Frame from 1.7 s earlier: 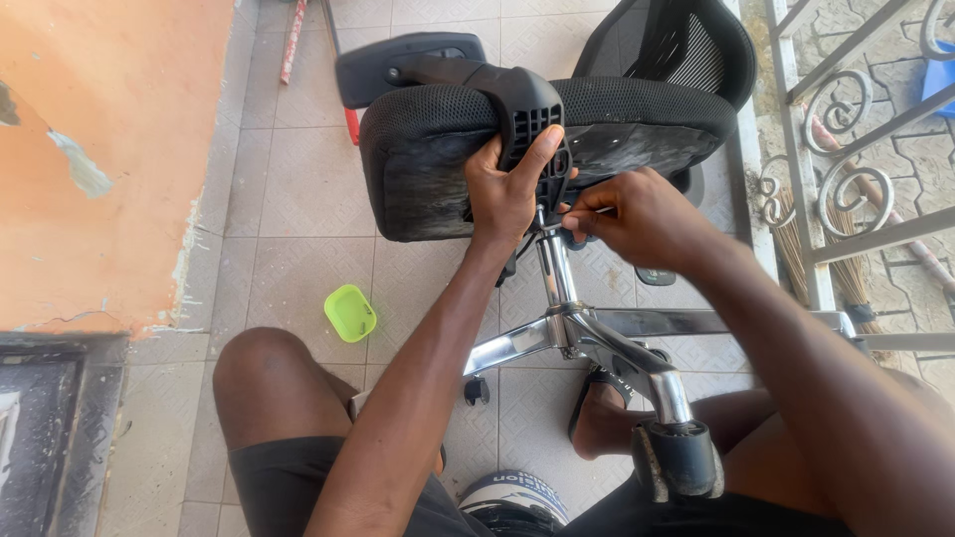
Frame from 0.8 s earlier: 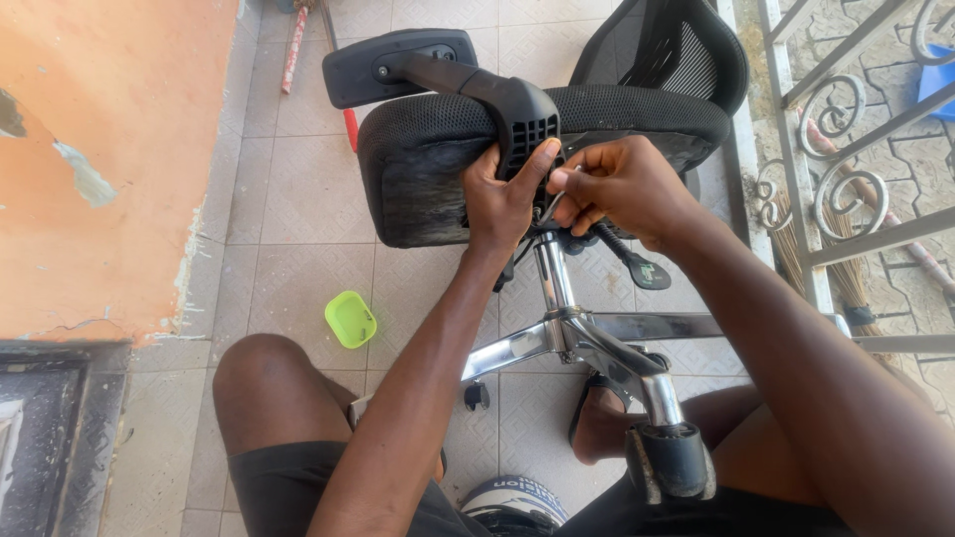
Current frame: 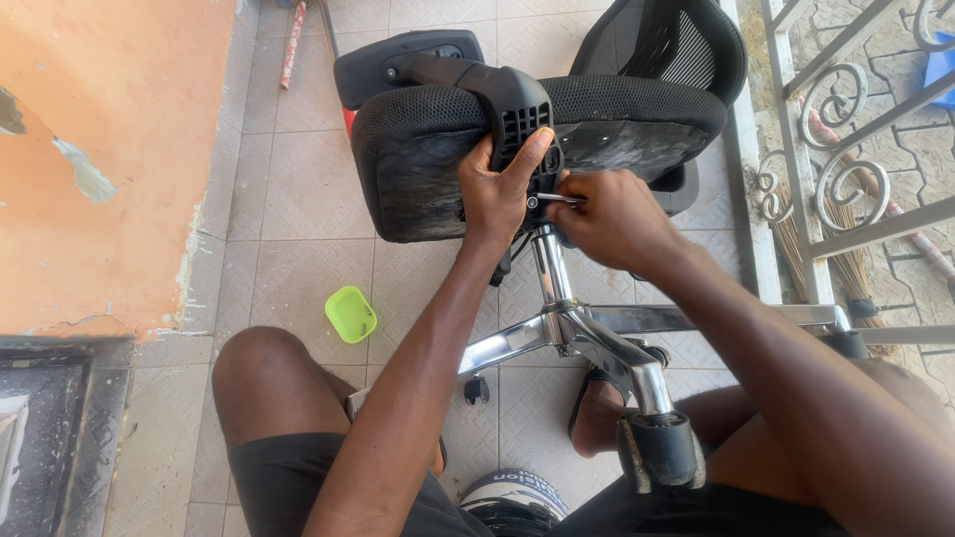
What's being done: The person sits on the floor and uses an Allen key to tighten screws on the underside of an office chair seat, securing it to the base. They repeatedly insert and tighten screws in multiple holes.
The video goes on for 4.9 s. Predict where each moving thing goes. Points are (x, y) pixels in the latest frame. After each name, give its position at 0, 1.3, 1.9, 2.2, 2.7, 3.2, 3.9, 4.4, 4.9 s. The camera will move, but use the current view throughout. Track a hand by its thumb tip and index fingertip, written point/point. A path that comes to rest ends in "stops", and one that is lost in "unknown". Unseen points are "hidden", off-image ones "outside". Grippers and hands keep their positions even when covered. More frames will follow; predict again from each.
black mesh office chair: (567, 161) (575, 158) (580, 158) (579, 159) (578, 154) (585, 154) (590, 138) stops
black T-shaped armrest: (470, 81) (509, 89) (514, 89) stops
silver Allen key: (557, 197) (548, 246) (559, 229) (556, 223) (556, 228) (553, 234) (545, 231) (562, 230) (559, 221)
left hand: (544, 138)/(541, 150) (550, 131)/(546, 143) (556, 133)/(552, 144) (555, 134)/(550, 150) (551, 131)/(548, 154) (559, 130)/(546, 171) stops
right hand: (552, 208)/(562, 217) (552, 228)/(535, 208) (545, 227)/(553, 205) (550, 216)/(549, 203) (553, 212)/(551, 199) (547, 212)/(553, 203) (551, 209)/(556, 204) (549, 208)/(549, 193) (548, 206)/(558, 184)

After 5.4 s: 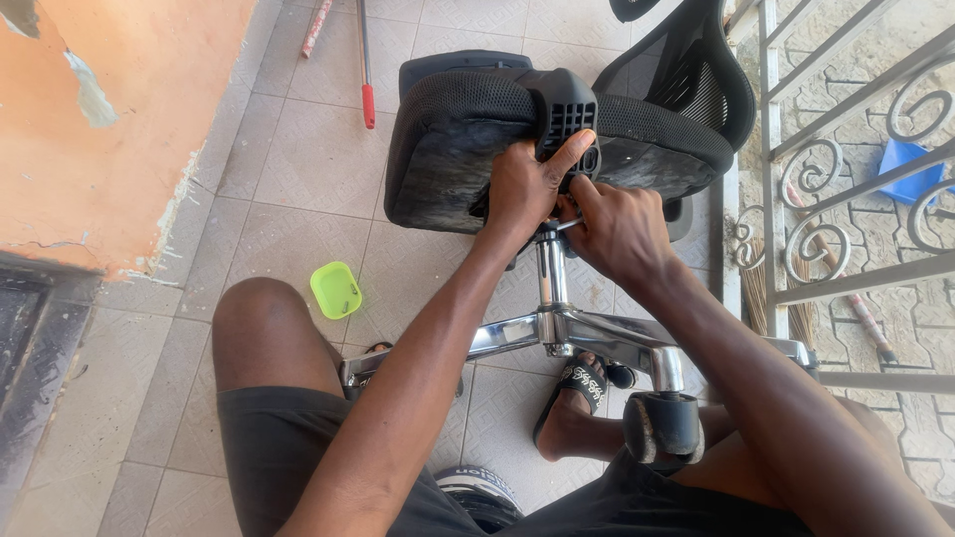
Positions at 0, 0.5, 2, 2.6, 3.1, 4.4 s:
black mesh office chair: (594, 167) (597, 175) (584, 201) stops
black T-shaped armrest: (560, 92) (562, 100) (253, 119) (283, 194) (280, 213) (274, 218)
silver Allen key: (567, 225) (579, 234) hidden (302, 226) (354, 249) (363, 269)
left hand: (588, 141)/(560, 181) (592, 127)/(576, 174) (243, 250)/(266, 215) (225, 268)/(227, 261) (292, 291)/(285, 290) (344, 310)/(342, 322)
right hand: (566, 203)/(585, 212) (573, 211)/(587, 210) (289, 129)/(301, 142) (306, 220)/(305, 232) (352, 247)/(357, 263) (363, 272)/(374, 274)

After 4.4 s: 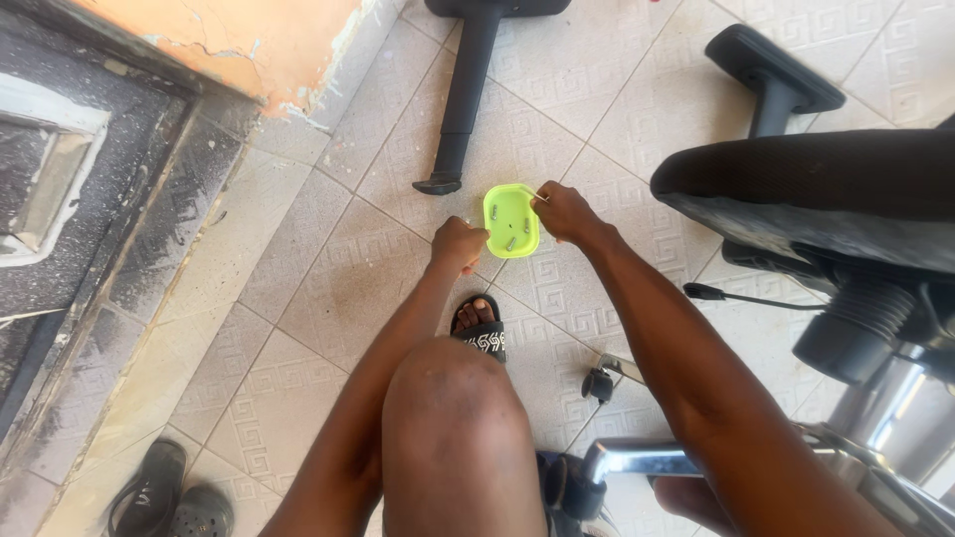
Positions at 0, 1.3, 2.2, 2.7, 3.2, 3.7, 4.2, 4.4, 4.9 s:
black mesh office chair: (836, 246) (878, 268) (839, 273) (820, 263) outside outside (932, 229) (952, 233) outside
silver Allen key: (533, 194) hidden hidden hidden hidden outside outside outside outside
left hand: (488, 232)/(476, 240) outside outside outside outside outside (838, 215)/(815, 158) (826, 191)/(812, 138) (865, 146)/(826, 87)
right hand: (532, 201)/(539, 204) outside (938, 369)/(894, 344) outside/(952, 353) outside outside outside outside outside

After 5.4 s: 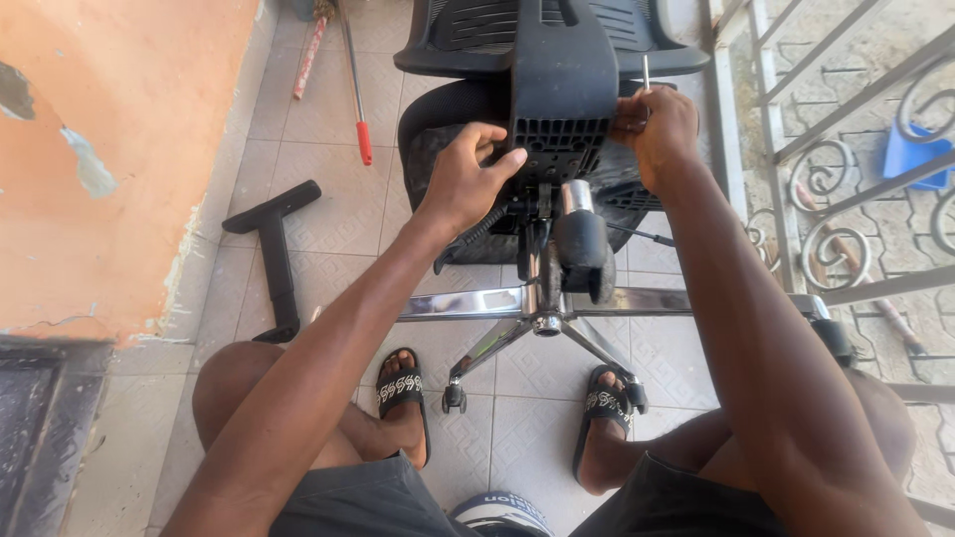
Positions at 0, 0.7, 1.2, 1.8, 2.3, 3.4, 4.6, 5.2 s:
silver Allen key: (646, 78) (567, 162) (546, 179) (548, 184) (566, 190) (566, 172) (563, 168) (571, 171)
left hand: (522, 154)/(500, 132) (543, 186)/(530, 156) (544, 190)/(548, 177) (543, 194)/(545, 207) (538, 207)/(539, 186) (565, 167)/(564, 179) (570, 117)/(575, 63) (568, 115)/(576, 73)
right hand: (647, 93)/(636, 97) (573, 187)/(564, 190) (538, 210)/(535, 207) (565, 199)/(563, 174) (575, 197)/(569, 199) (568, 183)/(558, 182) (565, 186)/(558, 187) (615, 160)/(582, 171)

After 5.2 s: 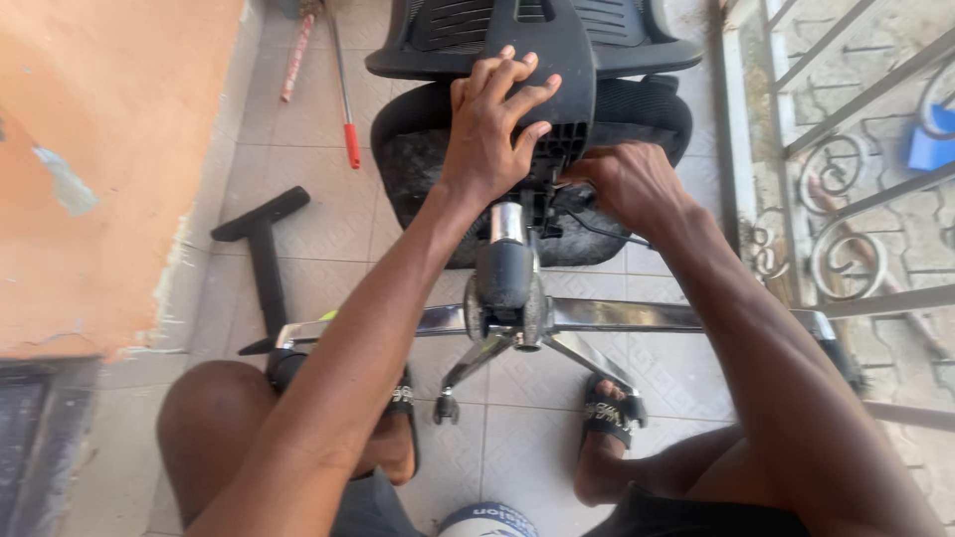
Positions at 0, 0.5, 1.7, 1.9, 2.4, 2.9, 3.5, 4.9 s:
silver Allen key: (561, 183) (558, 194) (538, 197) (536, 189) (538, 186) (540, 191) (545, 186) (547, 179)
left hand: (554, 127)/(560, 83) (529, 143)/(553, 86) (525, 192)/(525, 199) (526, 187)/(524, 194) (526, 180)/(528, 179) (530, 175)/(532, 174) (530, 182)/(531, 177) (538, 159)/(540, 166)
right hand: (607, 171)/(573, 182) (565, 207)/(564, 213) (553, 181)/(534, 195) (553, 172)/(534, 187) (550, 175)/(539, 184) (562, 213)/(561, 203) (565, 176)/(549, 194) (558, 180)/(552, 178)

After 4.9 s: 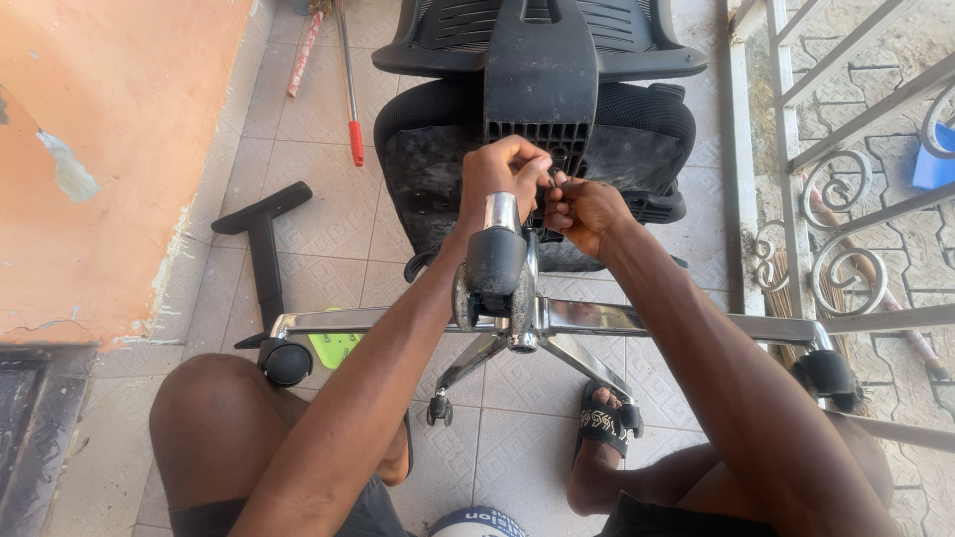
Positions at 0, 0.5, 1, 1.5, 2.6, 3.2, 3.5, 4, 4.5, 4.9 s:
silver Allen key: (552, 179) (530, 189) (549, 183) (550, 194) (533, 187) (554, 183) stops
left hand: (545, 159)/(546, 165) (512, 180)/(513, 186) (523, 191)/(529, 198) (536, 187)/(541, 207) (516, 171)/(517, 205) (529, 203)/(537, 209) (545, 196)/(550, 207) (563, 183)/(556, 195) stops
right hand: (563, 181)/(557, 179) (556, 176)/(540, 179) (544, 189)/(532, 211) (560, 180)/(539, 203) (552, 177)/(529, 190) (545, 188)/(546, 202) (554, 183)/(555, 193) (568, 180)/(558, 188) (550, 215)/(552, 221) (550, 209)/(551, 222)

